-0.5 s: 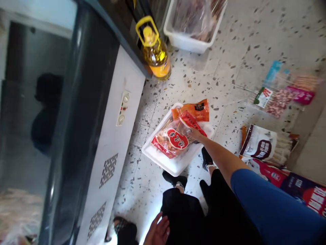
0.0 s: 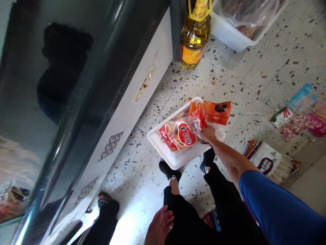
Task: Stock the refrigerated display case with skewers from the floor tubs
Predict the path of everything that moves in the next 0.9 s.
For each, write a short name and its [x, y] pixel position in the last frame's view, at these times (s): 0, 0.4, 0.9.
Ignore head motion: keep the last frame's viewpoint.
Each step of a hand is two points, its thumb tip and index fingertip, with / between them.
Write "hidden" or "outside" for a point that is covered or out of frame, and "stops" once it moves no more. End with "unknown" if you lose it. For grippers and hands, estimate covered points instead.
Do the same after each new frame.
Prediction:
red and clear plastic skewer bag: hidden [176, 141] [174, 149]
left hand: [162, 212]/[166, 208] [184, 164]/[181, 162] [168, 164]/[169, 165]

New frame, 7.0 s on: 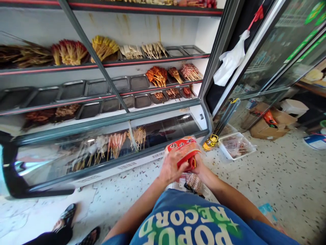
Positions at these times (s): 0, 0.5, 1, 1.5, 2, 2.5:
red and clear plastic skewer bag: [183, 150] [189, 156] [177, 150] [172, 140] [159, 136] [145, 136]
bunch of orange marinated meat skewers: hidden hidden hidden [178, 149] [168, 150] [172, 145]
left hand: [186, 164]/[182, 155] [183, 171]/[185, 171] [164, 152]/[175, 155] [161, 141]/[169, 142] [149, 138]/[158, 137] [138, 141]/[146, 138]

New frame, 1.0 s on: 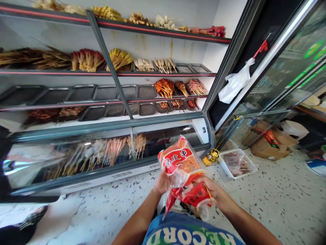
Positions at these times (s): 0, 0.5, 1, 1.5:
red and clear plastic skewer bag: [179, 165] [174, 154] [162, 148] [147, 146]
bunch of orange marinated meat skewers: hidden [181, 166] [172, 166] [177, 162]
left hand: [165, 165]/[176, 170] [163, 153]/[171, 155] [151, 149]/[160, 148] [140, 151]/[147, 148]
right hand: [193, 180]/[190, 182] [183, 183]/[181, 182] [174, 187]/[174, 188] [191, 190]/[187, 195]

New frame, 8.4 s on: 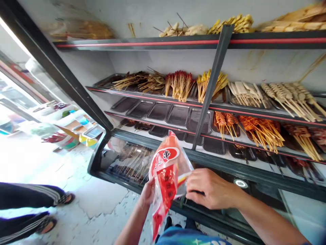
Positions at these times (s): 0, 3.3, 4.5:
red and clear plastic skewer bag: [168, 170] [167, 166] outside
left hand: [158, 176]/[165, 177] [155, 175]/[160, 170] outside
right hand: [184, 200]/[184, 203] [227, 128]/[228, 132] unknown

